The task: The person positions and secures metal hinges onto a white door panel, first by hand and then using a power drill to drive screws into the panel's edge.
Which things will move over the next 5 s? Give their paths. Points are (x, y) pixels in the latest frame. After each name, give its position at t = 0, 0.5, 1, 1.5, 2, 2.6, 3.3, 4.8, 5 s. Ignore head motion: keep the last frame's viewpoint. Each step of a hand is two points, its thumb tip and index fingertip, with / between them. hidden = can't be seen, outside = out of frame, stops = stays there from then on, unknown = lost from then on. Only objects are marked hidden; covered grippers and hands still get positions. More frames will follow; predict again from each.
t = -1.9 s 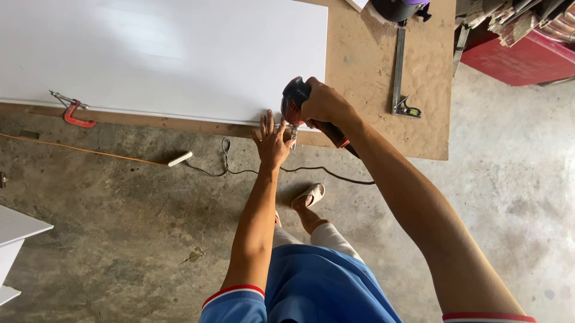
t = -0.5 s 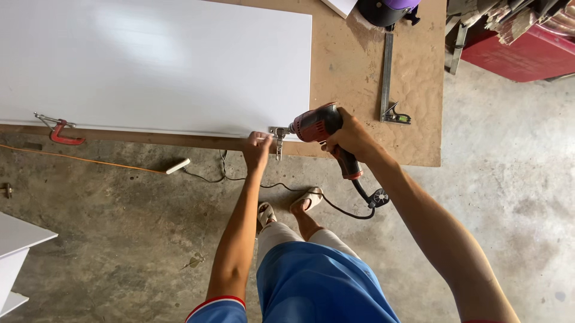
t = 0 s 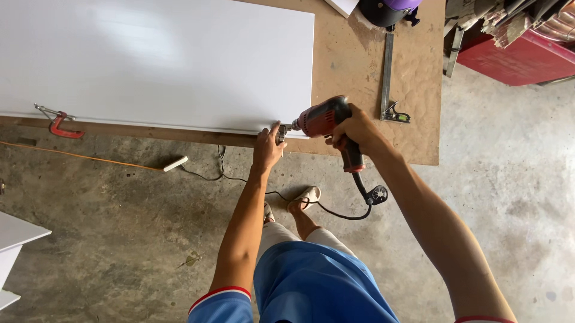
red and black corded power drill: (328, 118) (303, 118) (307, 119) (307, 117) (349, 121) (381, 146) (336, 130) (310, 122) (309, 119)
left hand: (287, 144)/(280, 121) (288, 146)/(281, 123) (288, 145)/(282, 124) (290, 145)/(286, 132) (287, 145)/(284, 134) (285, 144)/(283, 135) (289, 143)/(286, 136) stops
right hand: (329, 149)/(331, 119) (321, 144)/(308, 110) (320, 149)/(317, 110) (319, 149)/(315, 111) (353, 154)/(350, 119) (373, 181)/(380, 149) (338, 164)/(342, 132) (324, 148)/(316, 114) (323, 149)/(313, 116)

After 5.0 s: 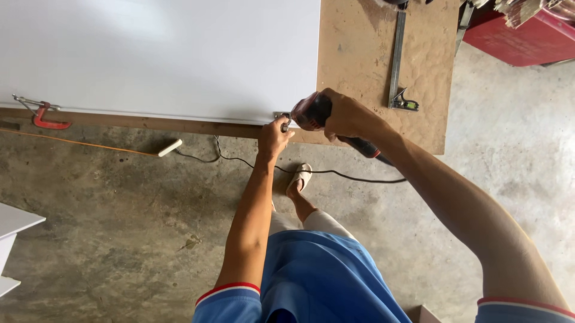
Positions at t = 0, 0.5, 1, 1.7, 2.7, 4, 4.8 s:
red and black corded power drill: (315, 113) (314, 115) (315, 114) (314, 113) (351, 107) (352, 182) (373, 173)
left hand: (295, 135)/(290, 124) (294, 136)/(290, 125) (294, 135)/(290, 126) (294, 134)/(290, 125) (248, 145)/(248, 142) (285, 148)/(287, 156) (300, 140)/(262, 115)
right hand: (330, 145)/(320, 109) (337, 147)/(320, 109) (337, 146)/(322, 109) (337, 143)/(319, 108) (354, 144)/(347, 97) (356, 217)/(364, 182) (367, 203)/(380, 178)

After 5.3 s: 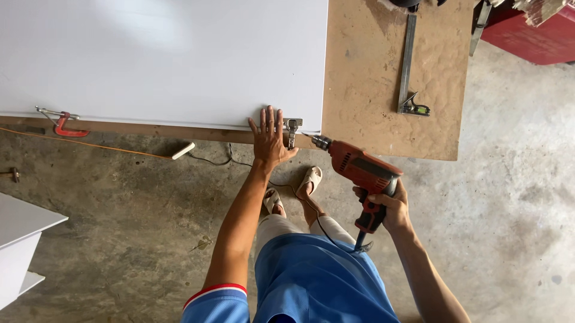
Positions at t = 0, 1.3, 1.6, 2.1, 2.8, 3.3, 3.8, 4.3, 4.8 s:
red and black corded power drill: (367, 171) (294, 133) (291, 127) (291, 125) (293, 121) (292, 129) (352, 95) (391, 97) (386, 85)
right hand: (365, 202)/(378, 178) (307, 159)/(293, 122) (309, 149)/(291, 116) (311, 147)/(292, 116) (314, 141)/(295, 114) (307, 147)/(287, 121) (369, 129)/(349, 87) (393, 113)/(391, 99) (382, 98)/(397, 102)

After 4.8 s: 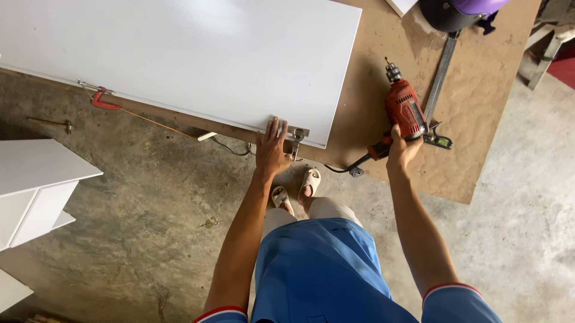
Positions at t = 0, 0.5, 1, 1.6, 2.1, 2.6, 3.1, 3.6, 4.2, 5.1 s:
red and black corded power drill: (404, 111) (399, 114) (269, 114) outside outside outside outside outside outside outside
left hand: (293, 159)/(287, 123) (298, 161)/(293, 129) (197, 228)/(195, 238) (50, 181)/(46, 171) outside/(4, 80) (6, 60)/(23, 72) outside/(15, 70) outside/(16, 71) outside/(7, 67) outside/(9, 69)
right hand: (396, 124)/(412, 131) (400, 123)/(393, 125) (283, 152)/(261, 128) outside outside outside outside outside outside outside

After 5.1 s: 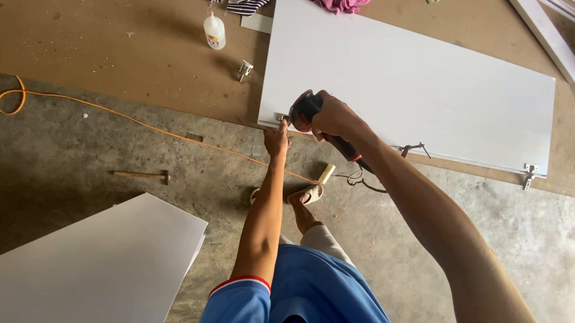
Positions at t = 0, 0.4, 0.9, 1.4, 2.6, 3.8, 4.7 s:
red and black corded power drill: (306, 112) (306, 113) (312, 112) (325, 112) (295, 109) (336, 103) (369, 106)
metal cabinet hinge: (281, 118) (282, 119) (283, 125) (284, 131) (284, 131) (279, 115) (242, 79)
left hand: (287, 119)/(276, 131) (299, 136)/(292, 122) (294, 120)/(293, 123) (258, 104)/(256, 103) (281, 128)/(281, 116) (284, 128)/(276, 129) (233, 95)/(221, 77)
right hand: (319, 144)/(315, 107) (322, 145)/(314, 110) (326, 145)/(318, 108) (330, 151)/(324, 117) (317, 139)/(302, 101) (346, 141)/(335, 104) (383, 133)/(367, 113)

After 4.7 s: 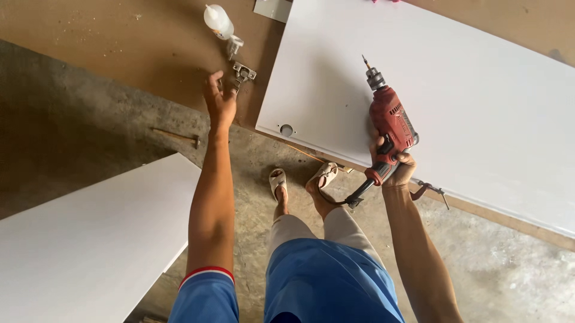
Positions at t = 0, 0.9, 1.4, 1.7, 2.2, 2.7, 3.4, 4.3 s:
red and black corded power drill: (393, 122) (380, 130) stops
left hand: (234, 89)/(222, 69) (333, 81)/(328, 85) (242, 80)/(242, 85) (255, 91)/(248, 88) (288, 130)/(273, 114) (289, 130)/(276, 123) (285, 130)/(279, 124) (286, 129)/(277, 119)
right hand: (400, 159)/(390, 129) (393, 165)/(375, 137) (387, 165)/(373, 138) (385, 159)/(376, 134) (380, 151)/(375, 137) (379, 153)/(375, 138) stops

